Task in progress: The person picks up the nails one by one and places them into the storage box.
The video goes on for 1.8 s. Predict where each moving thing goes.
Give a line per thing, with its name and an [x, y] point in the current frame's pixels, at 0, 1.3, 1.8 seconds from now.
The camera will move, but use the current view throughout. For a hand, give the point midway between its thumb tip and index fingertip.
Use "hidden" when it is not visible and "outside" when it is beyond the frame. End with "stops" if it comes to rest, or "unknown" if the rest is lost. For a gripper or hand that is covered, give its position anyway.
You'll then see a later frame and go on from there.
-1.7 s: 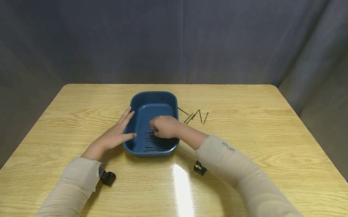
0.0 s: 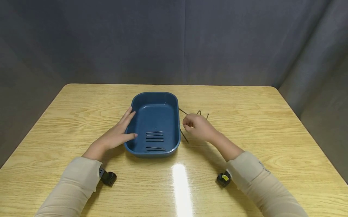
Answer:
right hand: [185, 125] [204, 120] [206, 120]

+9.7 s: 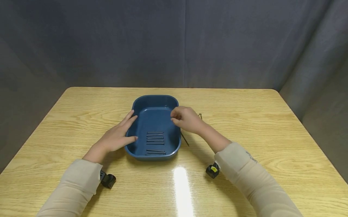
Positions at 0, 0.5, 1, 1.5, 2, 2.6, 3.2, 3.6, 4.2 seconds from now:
right hand: [173, 118] [183, 117] [191, 117] [198, 116] [201, 119] [202, 121] [204, 120] [204, 121] [200, 117]

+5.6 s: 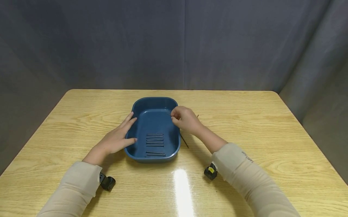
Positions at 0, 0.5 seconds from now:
right hand: [173, 117] [166, 120]

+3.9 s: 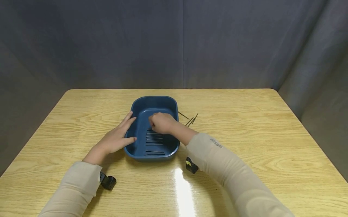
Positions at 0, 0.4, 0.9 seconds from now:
right hand: [156, 126] [158, 124] [163, 124]

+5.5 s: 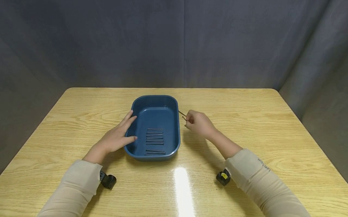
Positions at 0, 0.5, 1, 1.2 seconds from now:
long dark nail: [187, 121] [178, 119] [166, 120] [163, 120]
right hand: [188, 122] [179, 119] [168, 121] [165, 121]

